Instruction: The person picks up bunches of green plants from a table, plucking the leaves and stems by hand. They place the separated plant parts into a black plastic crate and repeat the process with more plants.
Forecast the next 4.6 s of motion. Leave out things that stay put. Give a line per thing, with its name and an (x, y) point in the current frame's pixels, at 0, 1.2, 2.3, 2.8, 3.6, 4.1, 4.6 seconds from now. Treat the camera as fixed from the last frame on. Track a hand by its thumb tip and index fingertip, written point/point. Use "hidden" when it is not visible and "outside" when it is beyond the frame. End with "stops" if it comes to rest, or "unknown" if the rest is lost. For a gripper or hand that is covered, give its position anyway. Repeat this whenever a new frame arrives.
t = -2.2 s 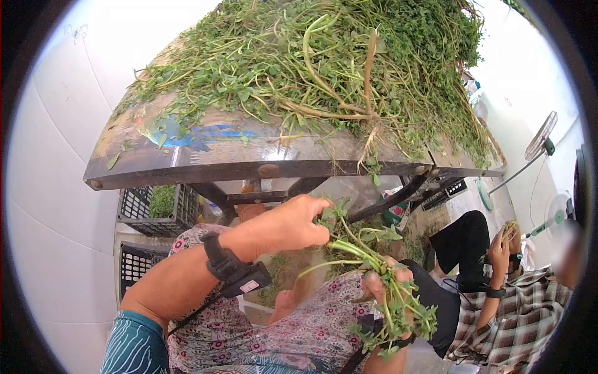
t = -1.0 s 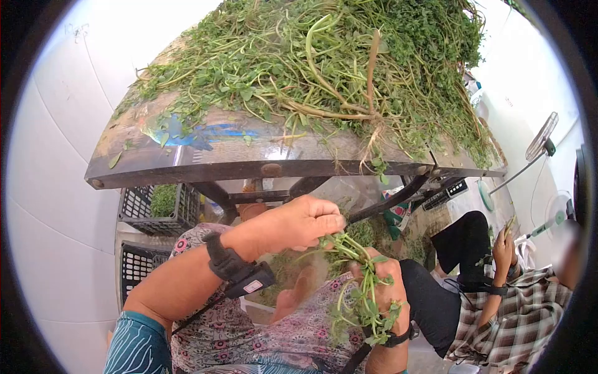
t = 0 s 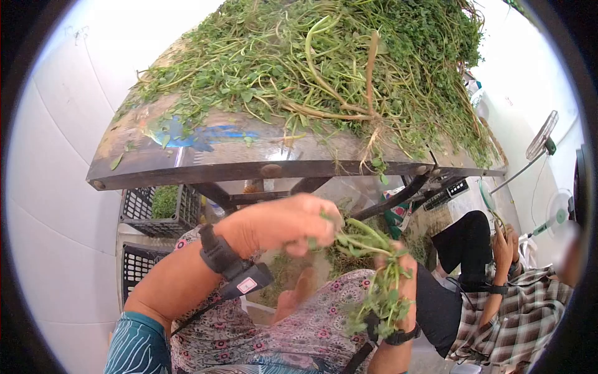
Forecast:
bunch of leafy green stems: (385, 273) (394, 277) (390, 288) (391, 287) (391, 288) (392, 288) (397, 286)
handful of plucked green leaves: (316, 238) (313, 204) (308, 220) (316, 219) (319, 226) (318, 229) hidden
left hand: (337, 235)/(336, 237) (340, 213)/(339, 210) (326, 198)/(328, 203) (342, 232)/(349, 227) (330, 240)/(335, 236) (318, 243)/(329, 240) (317, 226)/(326, 230)
right hand: (386, 250)/(380, 249) (405, 270)/(377, 259) (395, 277)/(365, 264) (396, 281)/(369, 263) (391, 281)/(364, 271) (404, 273)/(362, 267) (403, 279)/(379, 268)

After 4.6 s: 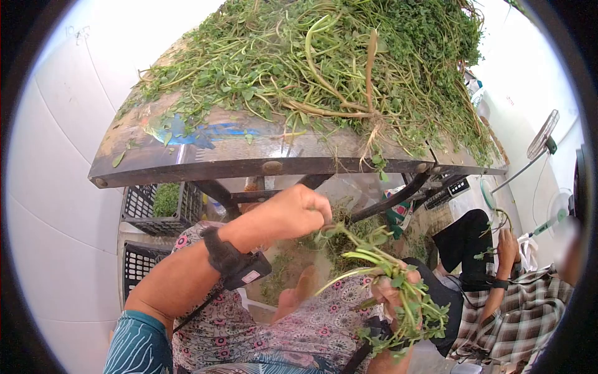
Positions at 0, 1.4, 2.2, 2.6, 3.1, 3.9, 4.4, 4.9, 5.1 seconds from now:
bunch of leafy green stems: (397, 282) (397, 280) (393, 282) (394, 281) (403, 279) (405, 280) (390, 284) (402, 285) (409, 286)
handful of plucked green leaves: hidden (315, 221) (312, 239) (311, 234) (308, 212) (311, 211) (311, 213) (306, 211) (304, 211)
left hand: (318, 222)/(326, 227) (337, 233)/(330, 238) (344, 222)/(322, 239) (345, 216)/(332, 230) (326, 221)/(324, 226) (315, 222)/(320, 224) (315, 220)/(317, 215) (324, 208)/(328, 202) (323, 197)/(327, 196)
right hand: (403, 275)/(379, 265) (378, 277)/(376, 271) (377, 278)/(372, 272) (374, 278)/(373, 268) (387, 267)/(382, 262) (388, 267)/(388, 257) (386, 271)/(383, 260) (392, 288)/(393, 271) (393, 301)/(391, 285)

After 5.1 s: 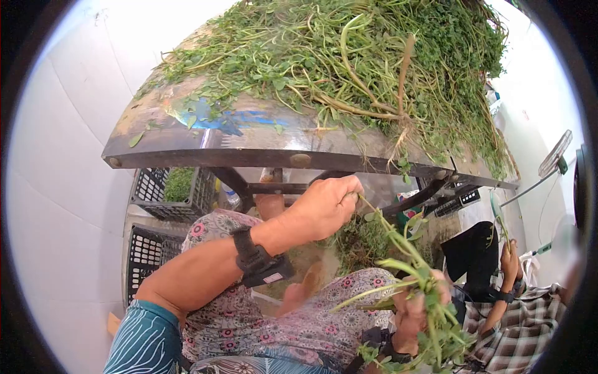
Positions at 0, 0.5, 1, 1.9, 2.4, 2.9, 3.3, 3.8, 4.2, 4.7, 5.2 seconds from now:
bunch of leafy green stems: (425, 290) (419, 279) (408, 277) (402, 288) (434, 290) (423, 279) (407, 260) (391, 252) (382, 269) (395, 269) (389, 247)
handful of plucked green leaves: (333, 207) (330, 205) (333, 214) (341, 199) (312, 182) (181, 197) (160, 183) (160, 183) hidden hidden hidden
left hand: (350, 194)/(353, 194) (343, 187)/(346, 191) (352, 198)/(348, 214) (368, 200)/(364, 211) (341, 187)/(329, 199) (216, 179)/(209, 196) (165, 169)/(166, 172) (169, 193)/(174, 196) (200, 201)/(207, 212) (365, 232)/(381, 216) (345, 192)/(353, 193)
right hand: (407, 303)/(407, 287) (398, 270)/(399, 258) (392, 262)/(388, 255) (404, 284)/(386, 277) (416, 281)/(416, 269) (409, 275)/(402, 260) (393, 258)/(386, 246) (375, 253)/(363, 249) (358, 268)/(355, 242) (371, 268)/(369, 241) (369, 238)/(363, 233)

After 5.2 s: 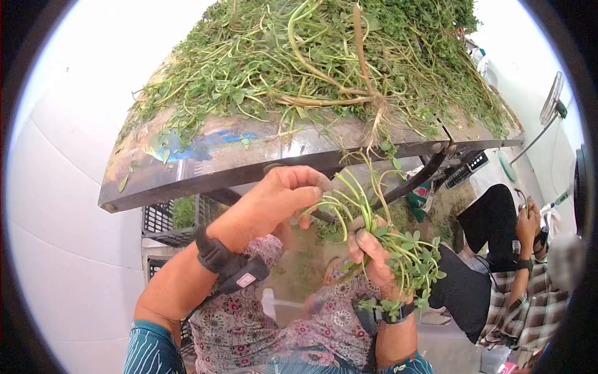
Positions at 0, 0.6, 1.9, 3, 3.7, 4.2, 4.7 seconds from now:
bunch of leafy green stems: (383, 243) (384, 232) (372, 242) (386, 242) (381, 237) (418, 224) (376, 219)
left hand: (321, 195)/(331, 194) (329, 198)/(334, 201) (355, 209)/(357, 206) (367, 235)/(368, 230) (371, 221)/(375, 220) (365, 210)/(372, 211) (336, 183)/(347, 189)
right hand: (360, 237)/(355, 231) (367, 220)/(356, 230) (362, 234)/(351, 227) (339, 245)/(338, 247) (363, 255)/(361, 229) (399, 240)/(386, 227) (368, 208)/(370, 197)

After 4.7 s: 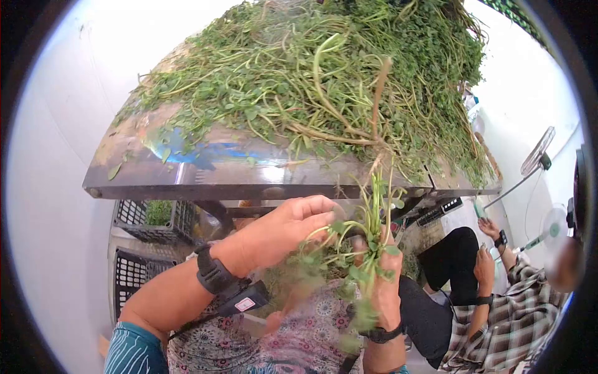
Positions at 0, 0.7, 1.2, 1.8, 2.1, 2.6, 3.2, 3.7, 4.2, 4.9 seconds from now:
bunch of leafy green stems: (366, 252) (347, 242) (354, 250) (368, 264) (371, 259) (366, 260) (386, 261) (396, 267) (352, 275) (381, 258)
handful of plucked green leaves: hidden hidden hidden hidden hidden hidden hidden (332, 243) (322, 250) (305, 243)
left hand: (340, 218)/(345, 224) (323, 211)/(329, 217) (330, 222)/(320, 227) (317, 209)/(301, 225) (327, 218)/(328, 227) (329, 237)/(325, 244) (321, 253)/(316, 262) (328, 244)/(326, 254) (325, 246)/(323, 257) (319, 239)/(319, 249)
right hand: (359, 242)/(361, 232) (348, 238)/(349, 229) (351, 245)/(351, 236) (366, 260)/(368, 254) (366, 256)/(371, 250) (364, 254)/(367, 247) (398, 248)/(394, 247) (379, 255)/(381, 244) (344, 264)/(343, 257) (378, 248)/(373, 247)

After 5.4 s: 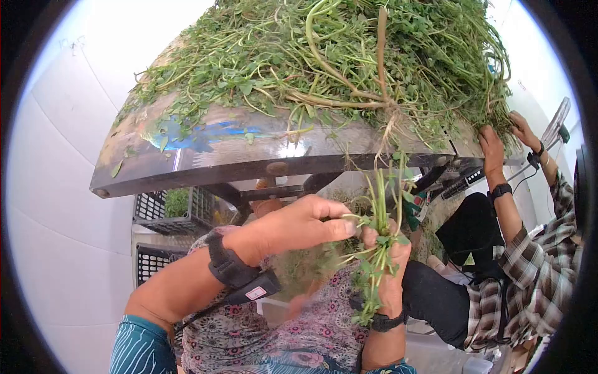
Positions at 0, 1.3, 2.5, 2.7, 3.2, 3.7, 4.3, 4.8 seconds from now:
bunch of leafy green stems: (378, 245) (418, 245) (382, 251) (373, 248) (376, 248) stops
handful of plucked green leaves: hidden (331, 226) (318, 220) (324, 232) hidden hidden hidden hidden
left hand: (355, 227)/(353, 235) (348, 212)/(350, 216) (339, 207)/(344, 214) (345, 219)/(345, 226) (353, 241)/(353, 239) (348, 246)/(346, 246) (349, 252)/(344, 251) (350, 250)/(335, 253)
right hand: (370, 229)/(369, 232) (408, 234)/(396, 227) (381, 230)/(377, 232) (365, 233)/(366, 230) (372, 228)/(371, 223) (374, 225)/(373, 226) stops

